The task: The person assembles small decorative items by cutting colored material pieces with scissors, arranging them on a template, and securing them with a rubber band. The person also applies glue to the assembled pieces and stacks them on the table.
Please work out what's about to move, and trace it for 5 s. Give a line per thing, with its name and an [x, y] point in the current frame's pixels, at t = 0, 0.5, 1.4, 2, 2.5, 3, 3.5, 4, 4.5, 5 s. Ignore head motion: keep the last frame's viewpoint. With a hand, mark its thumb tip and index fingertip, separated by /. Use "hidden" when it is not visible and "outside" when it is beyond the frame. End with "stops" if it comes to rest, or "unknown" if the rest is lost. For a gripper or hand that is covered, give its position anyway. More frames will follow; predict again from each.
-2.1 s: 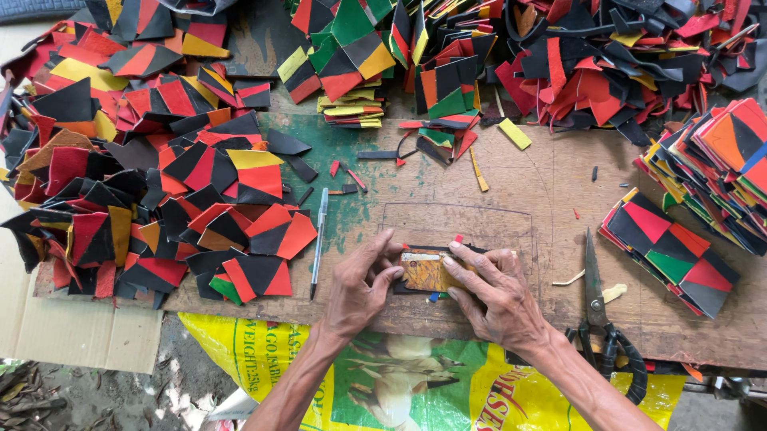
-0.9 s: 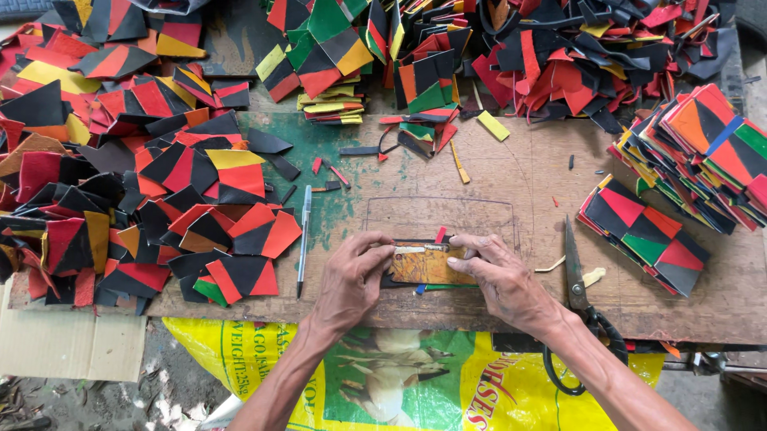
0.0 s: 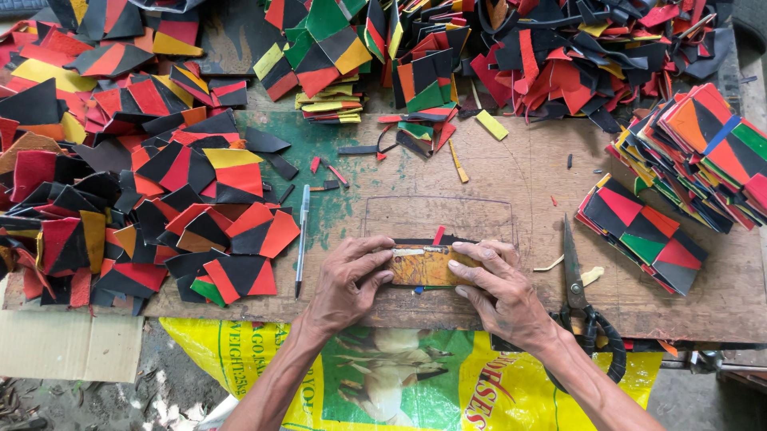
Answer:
brown rectangular template: [434, 266] [446, 264] [461, 260] [463, 263] [461, 264] [462, 265] [461, 267] [460, 266] [437, 267] [422, 268]
untrimmed black and red patchwork leather piece: [436, 241] [440, 237] [460, 234] [463, 236] [461, 236] [461, 238] [460, 238] [459, 238] [446, 241] [438, 242]
left hand: [388, 276]/[391, 254] [389, 273]/[391, 252] [423, 280]/[461, 257] [428, 278]/[466, 256] [426, 280]/[466, 257] [426, 281]/[466, 258] [424, 284]/[466, 256] [424, 283]/[464, 257] [385, 272]/[416, 236] [364, 291]/[361, 267]
right hand: [463, 292]/[451, 266] [510, 246]/[464, 238] [504, 261]/[492, 233] [496, 290]/[491, 233] [489, 285]/[500, 233] [486, 286]/[492, 243] [509, 284]/[502, 231] [488, 287]/[494, 234] [480, 291]/[468, 259] [453, 284]/[431, 257]

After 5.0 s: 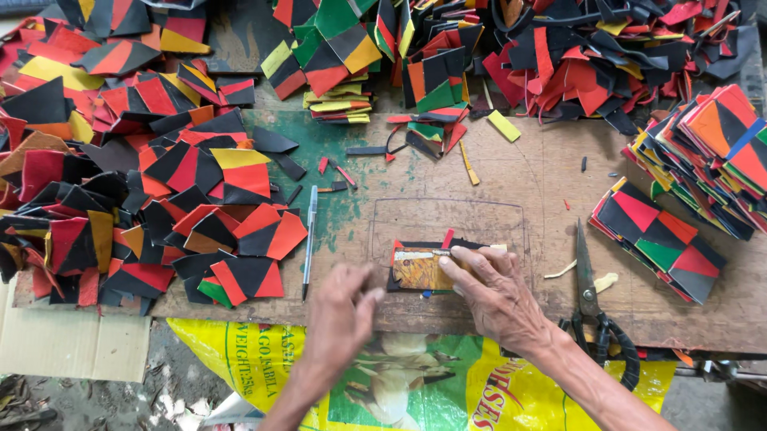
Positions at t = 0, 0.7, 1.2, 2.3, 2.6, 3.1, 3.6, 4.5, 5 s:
brown rectangular template: [434, 271] [431, 271] [430, 272] [429, 270] [428, 271] [428, 272] [431, 270] [451, 269] [453, 269]
left hand: [375, 293]/[372, 268] [385, 290]/[383, 272] [388, 289]/[389, 275] [392, 291]/[388, 278] [377, 291]/[380, 240] [381, 288]/[379, 229] [398, 277]/[402, 257] stops
right hand: [465, 287]/[444, 260] [458, 289]/[442, 260] [462, 291]/[432, 265] [452, 292]/[430, 264] [448, 292]/[429, 264] [451, 294]/[429, 265] [450, 288]/[429, 261] [509, 291]/[498, 268] [510, 289]/[497, 269]

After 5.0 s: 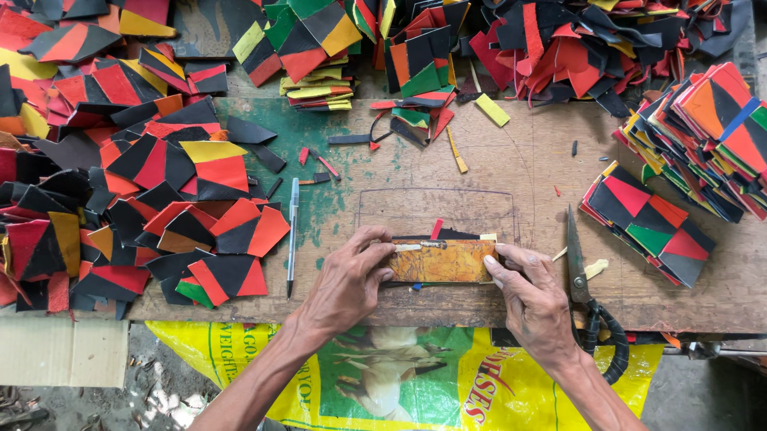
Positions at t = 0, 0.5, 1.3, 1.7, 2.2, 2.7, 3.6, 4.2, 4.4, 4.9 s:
brown rectangular template: [441, 261] [437, 261] [432, 262] [427, 261] [422, 261] [419, 261] [438, 257] [463, 264] [463, 262] [454, 262]
untrimmed black and red patchwork leather piece: [446, 235] [449, 234] [427, 236] [417, 235] [431, 236] [426, 235] [430, 238] [453, 237] stops
left hand: [387, 274]/[392, 250] [387, 274]/[394, 249] [387, 273]/[394, 247] [386, 273]/[394, 246] [362, 277]/[357, 231] [371, 281]/[374, 231] [403, 272]/[435, 257] [415, 272]/[472, 252] stops
right hand: [500, 280]/[487, 260] [467, 280]/[463, 258] [457, 270]/[438, 219] [453, 272]/[431, 233] [432, 278]/[417, 245] [435, 276]/[415, 245] [433, 275]/[437, 221] [519, 290]/[526, 234] [515, 286]/[514, 229] [496, 275]/[482, 250]

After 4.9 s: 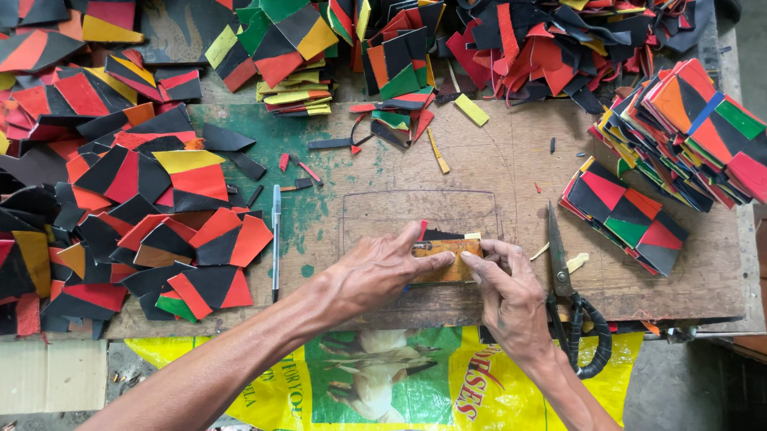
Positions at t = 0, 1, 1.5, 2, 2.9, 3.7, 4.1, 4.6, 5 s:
brown rectangular template: [441, 265] [435, 259] [429, 263] [427, 265] [450, 252] [402, 247] [399, 247] [396, 246] [394, 244]
ballpoint pen: [276, 242] [276, 242] [276, 242] [276, 242] [360, 240] [545, 289] [553, 297] [554, 290] [549, 274]
left hand: [407, 273]/[455, 257] [373, 286]/[424, 219] [351, 287]/[347, 233] [361, 293]/[360, 240] [404, 269]/[402, 256] [505, 282]/[524, 277] [507, 284]/[519, 284] [504, 277]/[524, 277] [501, 271]/[520, 269]
right hand: [483, 276]/[468, 252] [442, 285]/[417, 241] [436, 291]/[403, 248] [431, 292]/[393, 249] [422, 285]/[403, 252] [402, 270]/[424, 244] [411, 274]/[432, 243] [408, 281]/[426, 244] [411, 280]/[419, 249]

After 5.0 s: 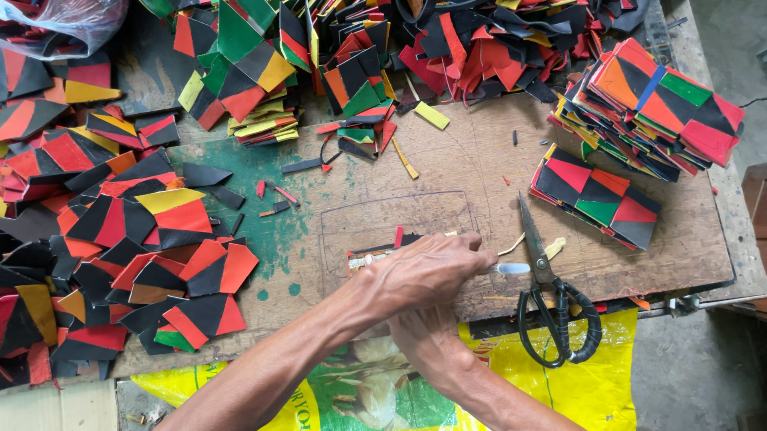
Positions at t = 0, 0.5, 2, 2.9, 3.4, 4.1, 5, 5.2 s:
brown rectangular template: [367, 260] [367, 260] [446, 260] [427, 258] [417, 263] [412, 265] [394, 274] [394, 272]
ballpoint pen: [506, 268] [511, 274] [457, 228] [394, 233] [373, 231] [364, 236] [318, 246] [314, 250]
left hand: [464, 272]/[482, 268] [467, 271]/[491, 268] [436, 252]/[450, 226] [400, 249]/[403, 238] [381, 254]/[387, 237] [366, 258]/[378, 240] [325, 266]/[330, 247] [327, 264]/[328, 253]
right hand: [387, 292]/[392, 261] [390, 295]/[389, 263] [398, 301]/[396, 275] [397, 300]/[394, 263] [398, 308]/[391, 279] [399, 306]/[378, 270] [396, 306]/[356, 263] [396, 307]/[355, 263]

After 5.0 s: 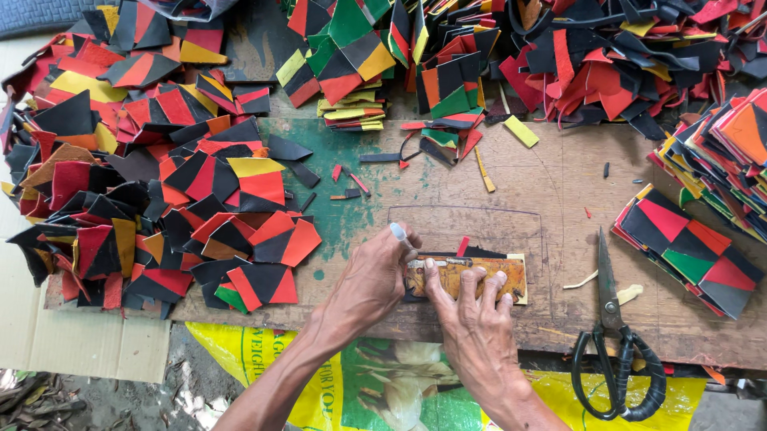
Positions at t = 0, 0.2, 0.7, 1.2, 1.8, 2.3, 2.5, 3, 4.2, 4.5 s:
ballpoint pen: [401, 236] [395, 238] [404, 240] [380, 251] [396, 274] [390, 269] [398, 266] [398, 269] [396, 298] [402, 296]
left hand: [403, 256]/[413, 239] [404, 255]/[407, 244] [402, 257]/[409, 245] [387, 267]/[399, 250] [393, 287]/[406, 267] [391, 285]/[403, 268] [397, 284]/[407, 270] [392, 293]/[412, 269] [391, 308]/[412, 285] [389, 306]/[413, 283]

